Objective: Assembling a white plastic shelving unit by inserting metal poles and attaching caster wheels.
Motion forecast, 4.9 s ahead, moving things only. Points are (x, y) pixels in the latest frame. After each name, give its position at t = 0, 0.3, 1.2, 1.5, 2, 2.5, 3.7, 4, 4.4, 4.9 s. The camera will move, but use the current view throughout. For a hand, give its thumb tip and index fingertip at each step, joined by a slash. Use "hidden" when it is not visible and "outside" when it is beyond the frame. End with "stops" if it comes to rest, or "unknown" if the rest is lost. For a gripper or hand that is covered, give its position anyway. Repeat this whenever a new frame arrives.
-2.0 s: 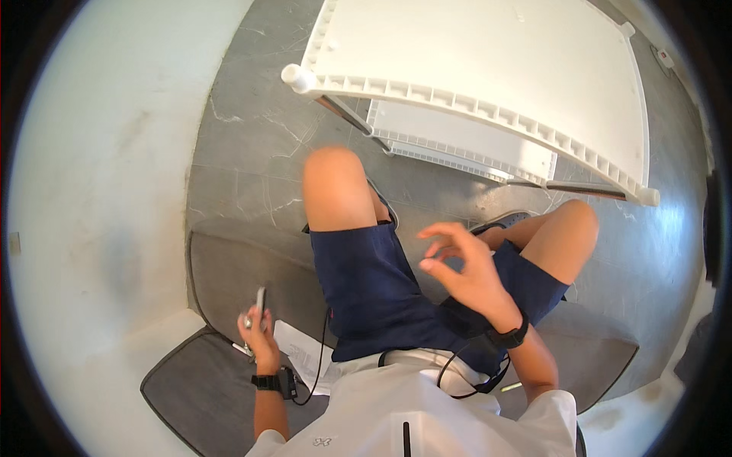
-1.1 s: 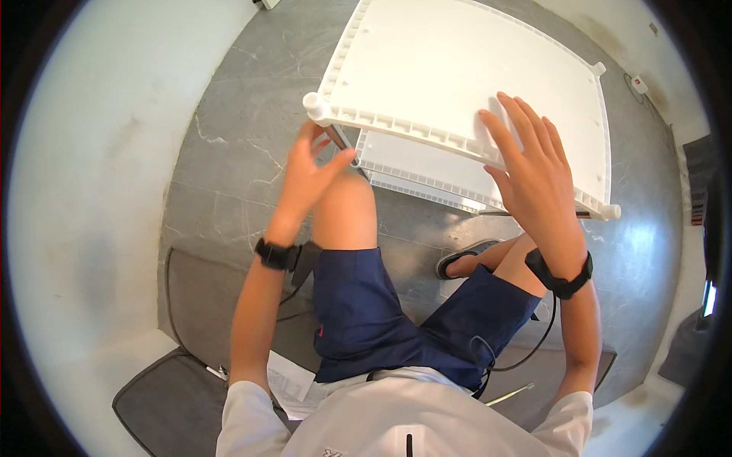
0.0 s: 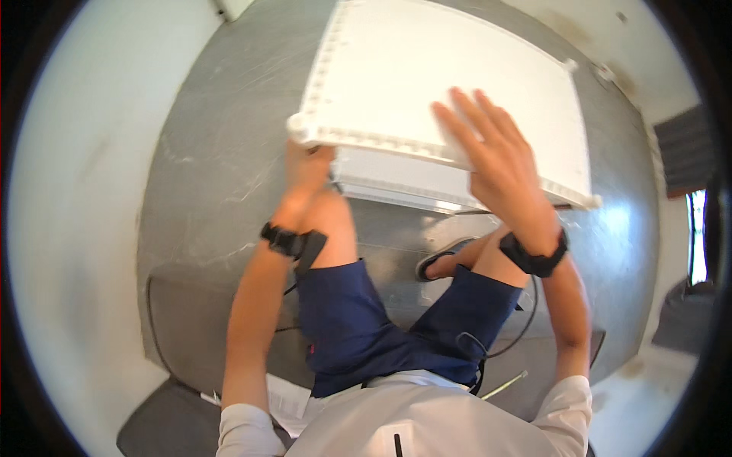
white plastic shelving unit with metal poles: (446, 109) (431, 118) (458, 120) (451, 112) (439, 109) (437, 110) (434, 100) (443, 110) (474, 136) (484, 175)
left hand: (315, 144)/(315, 139) (304, 169)/(292, 159) (524, 171)/(522, 159) (523, 174)/(519, 159) (534, 169)/(531, 163) (286, 188)/(275, 171) (344, 146)/(345, 139) (356, 161)/(357, 150) (453, 273)/(456, 249) (364, 162)/(356, 132)
right hand: (470, 145)/(426, 104) (518, 234)/(528, 216) (509, 177)/(508, 176) (505, 178)/(504, 180) (512, 180)/(507, 188) (512, 241)/(503, 221) (379, 146)/(378, 114) (395, 159)/(389, 128) (521, 200)/(504, 178) (538, 262)/(519, 224)

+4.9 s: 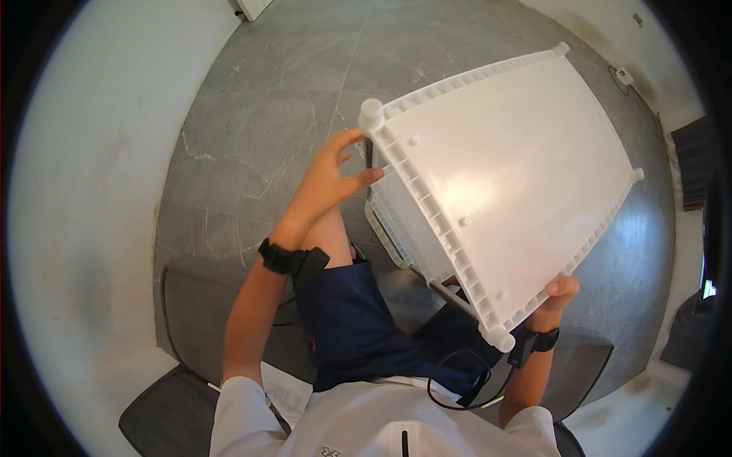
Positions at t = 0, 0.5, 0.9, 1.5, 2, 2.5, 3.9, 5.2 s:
white plastic shelving unit with metal poles: (503, 189) (460, 133) (453, 139) (447, 132) (435, 135) (420, 127) (412, 138) (432, 131)
left hand: (381, 168)/(375, 137) (396, 240)/(392, 210) (416, 265)/(419, 252) (408, 272)/(413, 264) (409, 276)/(417, 263) (414, 284)/(424, 258) (409, 279)/(415, 256) (438, 273)/(446, 253)
right hand: (549, 284)/(535, 242) (554, 143)/(531, 138) (602, 263)/(575, 281) (481, 221)/(464, 193) (457, 238)/(452, 201) unknown

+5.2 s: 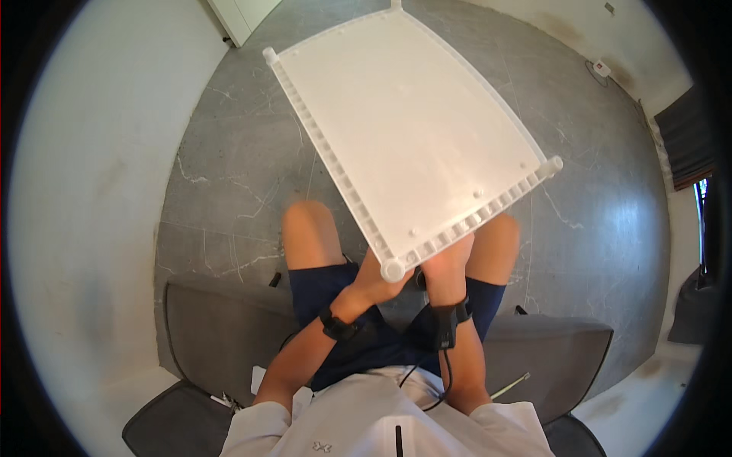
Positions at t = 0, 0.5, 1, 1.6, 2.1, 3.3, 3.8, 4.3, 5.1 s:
white plastic shelving unit with metal poles: (400, 131) (416, 132) (418, 143) (448, 150) (443, 140) (450, 135) (435, 132) (436, 136) (442, 138)
left hand: (415, 257)/(420, 237) (424, 258)/(430, 235) (431, 257)/(436, 234) (411, 270)/(412, 241) (400, 257)/(411, 220) (447, 281)/(455, 239) (452, 258)/(455, 247) (459, 262)/(456, 262) (387, 250)/(409, 220)
right hand: (464, 206)/(443, 183) (477, 207)/(457, 184) (500, 204)/(485, 183) (465, 225)/(466, 187) (416, 237)/(420, 248) (520, 245)/(496, 221) (522, 210)/(498, 183) (536, 243)/(510, 201) (439, 235)/(452, 258)

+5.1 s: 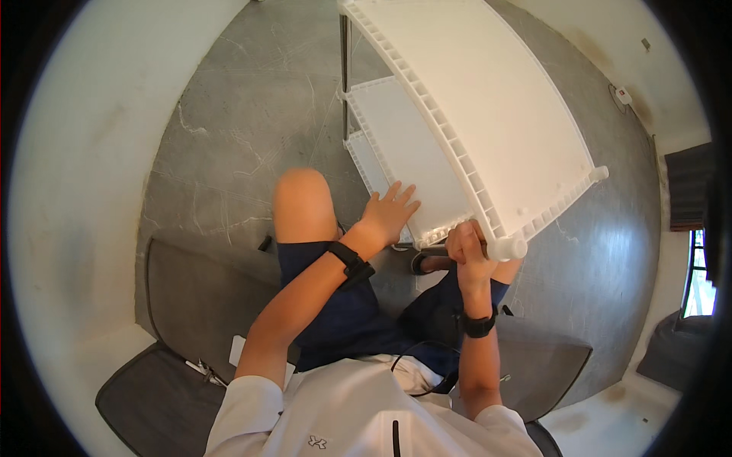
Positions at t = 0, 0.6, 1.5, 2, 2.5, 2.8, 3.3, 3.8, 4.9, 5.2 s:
white plastic shelving unit with metal poles: (469, 126) (458, 119) (459, 109) (466, 103) (464, 116) (479, 122) (476, 121) (481, 125) (476, 124) (473, 132)
left hand: (390, 230)/(416, 202) (439, 238)/(456, 208) (386, 218)/(378, 201) (358, 182)/(353, 176) (385, 213)/(384, 197) (387, 221)/(389, 194) (394, 217)/(372, 181) (405, 220)/(377, 184) (409, 221)/(375, 180) (410, 227)/(376, 184)
right hand: (457, 224)/(464, 250) (564, 193)/(563, 216) (579, 179)/(576, 195) (592, 178)/(588, 183) (585, 207)/(592, 202) (421, 243)/(424, 200) (368, 187)/(381, 211) (370, 195)/(388, 217) (390, 186)/(392, 209) (395, 192)/(395, 215)

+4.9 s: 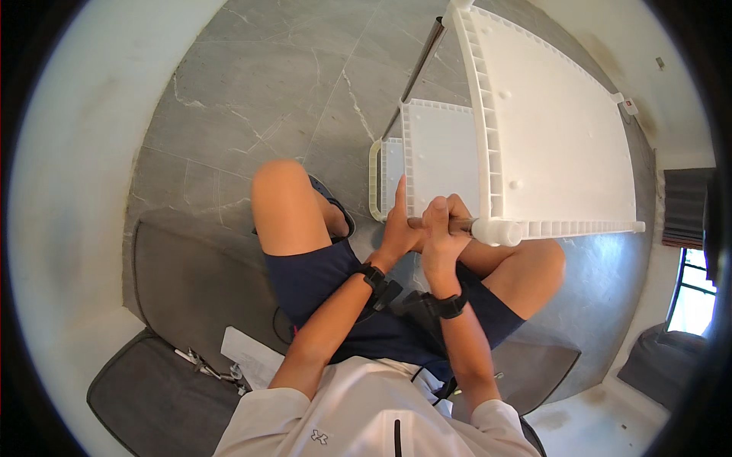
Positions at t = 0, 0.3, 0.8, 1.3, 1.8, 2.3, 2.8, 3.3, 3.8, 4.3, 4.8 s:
white plastic shelving unit with metal poles: (526, 139) (522, 147) (528, 148) (527, 145) (530, 139) (539, 160) (548, 154) (551, 147) (557, 147) (553, 147) (548, 162)
left hand: (436, 225)/(402, 177) (436, 231)/(403, 181) (436, 229)/(408, 178) (439, 227)/(408, 180) (441, 230)/(444, 205) (466, 267)/(473, 246) (478, 251)/(481, 234) (478, 235)/(477, 218) (473, 234)/(476, 230) (479, 243)/(483, 222) (478, 275)/(495, 236)
right hand: (439, 198)/(435, 221) (441, 204)/(435, 226) (445, 201)/(441, 232) (435, 209)/(442, 235) (420, 242)/(431, 225) (566, 234)/(550, 204) (546, 223)/(534, 195) (555, 218)/(535, 192) (535, 218)/(528, 198) (544, 215)/(531, 194) (542, 236)/(528, 203)

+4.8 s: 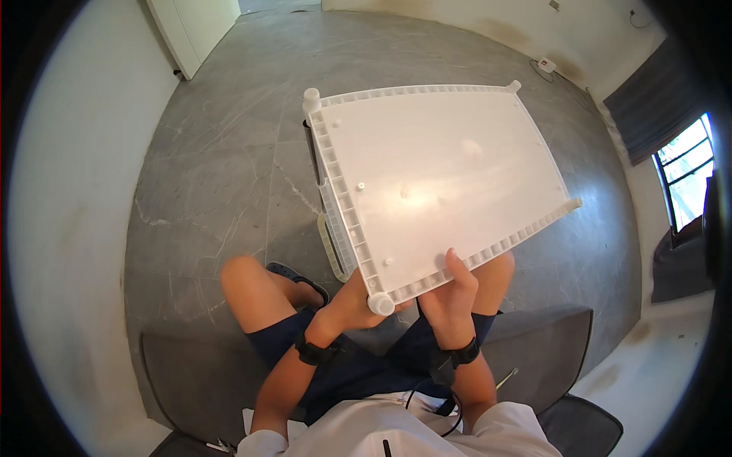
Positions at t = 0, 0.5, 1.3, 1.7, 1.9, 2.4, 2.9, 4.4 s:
white plastic shelving unit with metal poles: (429, 183) (424, 176) (426, 176) (413, 178) (413, 176) (412, 167) (427, 165) (414, 160)
left hand: (408, 306)/(409, 268) (357, 245)/(353, 232) (291, 174)/(286, 194) (304, 174)/(304, 181) (304, 173)/(306, 181) (304, 177)/(304, 185) (300, 176)/(296, 196) (342, 217)/(315, 205)
right hand: (448, 250)/(431, 225) (475, 253)/(463, 240) (486, 177)/(484, 181) (492, 177)/(495, 192) (494, 175)/(496, 191) (497, 176)/(493, 189) (497, 170)/(500, 187) (498, 171)/(507, 185)

